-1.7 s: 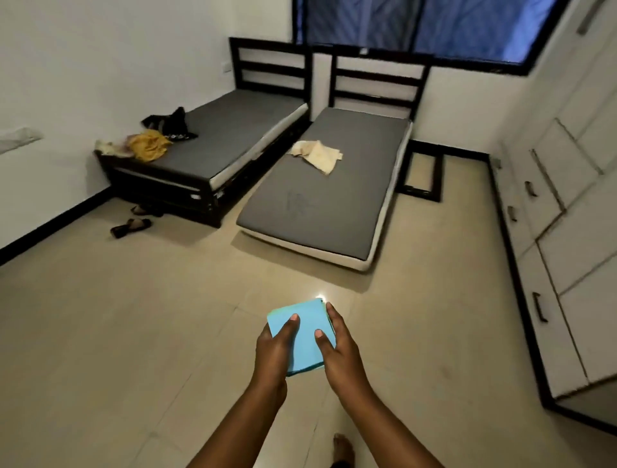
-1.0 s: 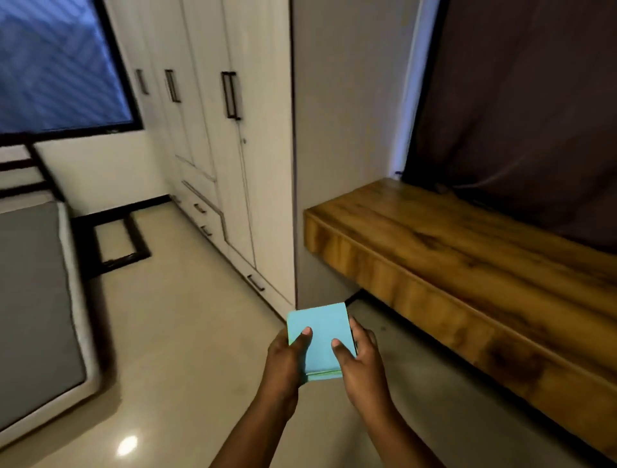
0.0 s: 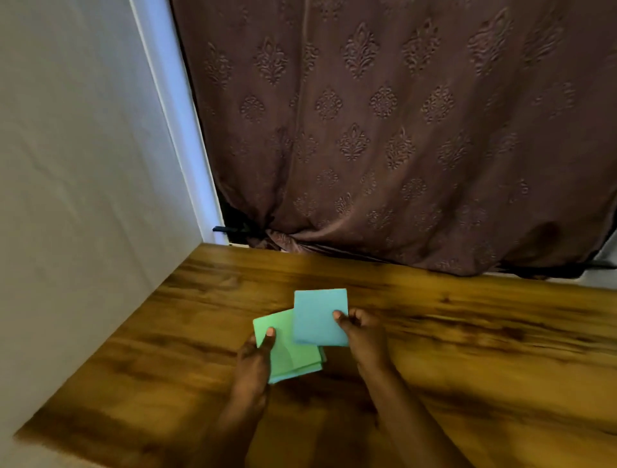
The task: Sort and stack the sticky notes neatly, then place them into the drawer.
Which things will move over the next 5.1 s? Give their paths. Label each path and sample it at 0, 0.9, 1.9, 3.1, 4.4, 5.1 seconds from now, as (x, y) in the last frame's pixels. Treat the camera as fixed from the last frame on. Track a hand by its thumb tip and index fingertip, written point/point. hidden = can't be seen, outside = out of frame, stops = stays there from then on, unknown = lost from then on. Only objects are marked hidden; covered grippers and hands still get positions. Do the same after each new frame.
green sticky note pad: (285, 345) (337, 336) (384, 314) stops
blue sticky note pad: hidden hidden (391, 343) (462, 327) stops
green sticky note pad: hidden hidden (385, 384) (362, 388) (316, 380) (316, 380)
blue sticky note pad: hidden hidden hidden hidden (358, 425) (419, 399)
left hand: (275, 331)/(280, 332) (318, 324)/(318, 324) (378, 331)/(373, 329) (348, 368)/(349, 370) (329, 415)/(329, 403) (412, 440)/(409, 434)
right hand: (332, 312)/(334, 319) (348, 327)/(360, 336) (403, 335)/(418, 340) (383, 375)/(401, 386) (383, 422)/(385, 432) (446, 453)/(461, 453)

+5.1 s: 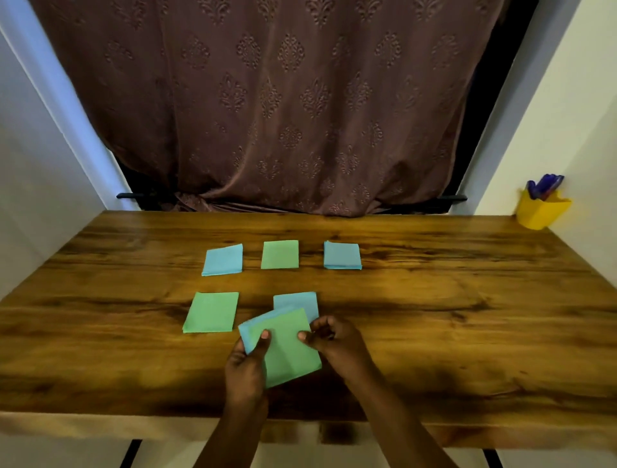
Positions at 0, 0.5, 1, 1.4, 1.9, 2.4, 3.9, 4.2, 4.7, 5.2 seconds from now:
green sticky note pad: (287, 346) (372, 293) (380, 304) stops
blue sticky note pad: (247, 331) (311, 336) (360, 330) (440, 306) stops
wooden desk drawer: (135, 427) (135, 427) (135, 427) (135, 427) (135, 427) (131, 436) outside outside outside (208, 462)
left hand: (270, 330)/(268, 327) (298, 322)/(294, 319) (337, 328)/(335, 322) (353, 362)/(342, 351) (342, 378)/(335, 367) (115, 442)/(126, 413) outside/(79, 466) outside outside outside
right hand: (294, 334)/(307, 333) (393, 289)/(396, 288) (374, 331)/(377, 323) (453, 309)/(461, 301) (437, 333)/(455, 317) (182, 441)/(185, 424) outside outside outside outside

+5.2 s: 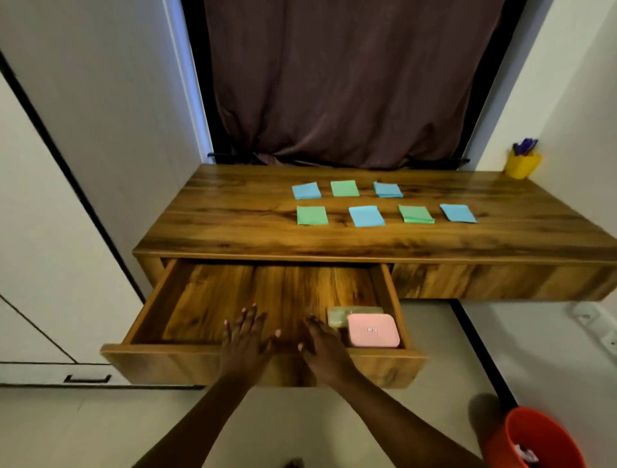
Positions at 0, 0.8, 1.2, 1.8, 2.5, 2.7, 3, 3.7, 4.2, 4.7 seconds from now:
blue sticky note pad: (307, 191) (305, 191) (308, 197) (314, 186) (321, 200) (325, 204) (338, 218) hidden hidden hidden
green sticky note pad: (344, 188) (344, 188) (344, 188) (344, 188) (343, 192) (350, 185) (358, 190) (366, 203) (372, 193) (370, 197)
left hand: (280, 330)/(265, 307) (284, 203)/(277, 197) (283, 199)/(276, 195) (312, 179)/(309, 178) (318, 191)/(314, 189) (321, 195)/(317, 193) (330, 197)/(335, 200) (356, 195)/(354, 198) (362, 187)/(365, 186) (361, 190)/(362, 191)
right hand: (298, 342)/(303, 312) (310, 186)/(313, 178) (305, 194)/(314, 183) (317, 170)/(315, 169) (345, 191)/(349, 178) (353, 179)/(355, 175) (360, 179)/(360, 170) (368, 186)/(368, 181) (383, 192)/(381, 177) (384, 187)/(382, 176)

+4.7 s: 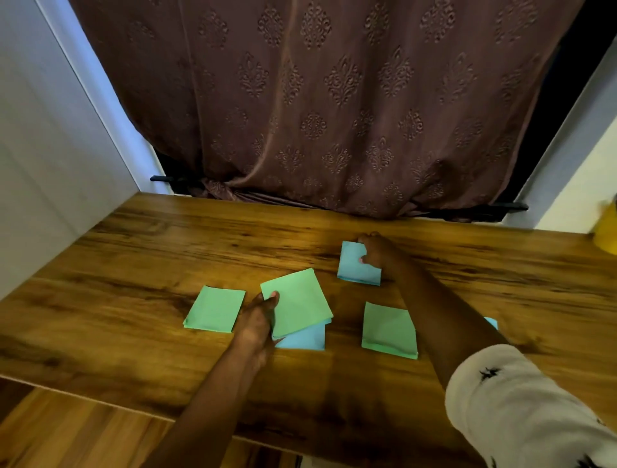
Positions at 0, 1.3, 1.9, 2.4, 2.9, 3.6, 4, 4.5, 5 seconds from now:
blue sticky note pad: (357, 264) (50, 407) (111, 329) (95, 338) outside (43, 389) stops
left hand: (278, 292)/(283, 292) (26, 405)/(33, 378) (82, 334)/(94, 321) (71, 335)/(85, 328) outside outside outside outside (109, 384)/(134, 359)
right hand: (355, 259)/(359, 237) (74, 396)/(107, 361) (127, 329)/(141, 320) (113, 346)/(125, 341) outside/(4, 451) (54, 395)/(70, 394) (68, 390)/(80, 388) (71, 409)/(71, 400) (173, 350)/(197, 326)

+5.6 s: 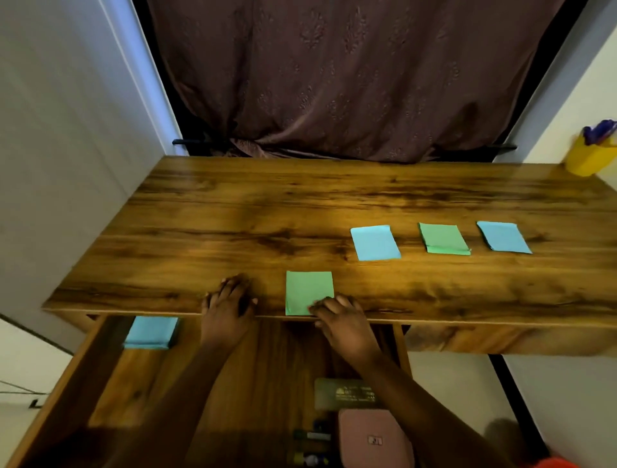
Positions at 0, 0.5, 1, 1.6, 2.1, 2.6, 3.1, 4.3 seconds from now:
green sticky note pad: (309, 292) (330, 329) (342, 296) (360, 280) (386, 293) hidden hidden hidden
blue sticky note pad: (375, 243) (375, 243) (373, 244) (367, 246) (402, 267) (425, 264) (430, 274) (208, 356)
left hand: (253, 300)/(248, 280) (313, 323)/(328, 322) (338, 300)/(333, 289) (369, 279)/(366, 270) (402, 255)/(408, 255) (438, 259)/(438, 250) (425, 279)/(420, 268) (99, 386)/(83, 368)
right hand: (315, 338)/(310, 316) (345, 363)/(344, 358) (398, 259)/(391, 236) (383, 238)/(385, 223) (430, 251)/(432, 248) (452, 249)/(444, 237) (458, 268)/(451, 260) (225, 367)/(229, 361)

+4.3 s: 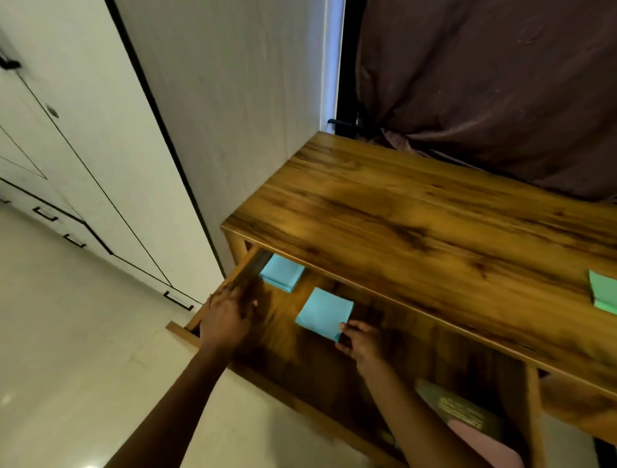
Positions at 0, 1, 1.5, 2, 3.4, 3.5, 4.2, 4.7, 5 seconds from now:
blue sticky note pad: (324, 314) (315, 287) stops
green sticky note pad: (604, 291) (604, 291) (604, 291) (604, 291) outside outside outside outside hidden
left hand: (254, 298)/(244, 280) (242, 298)/(230, 274) (243, 298)/(229, 274) (250, 305)/(238, 281) outside/(599, 321) outside outside outside outside
right hand: (338, 329)/(340, 326) (330, 294)/(333, 290) (327, 292)/(331, 293) (337, 307)/(343, 300) outside outside outside outside outside

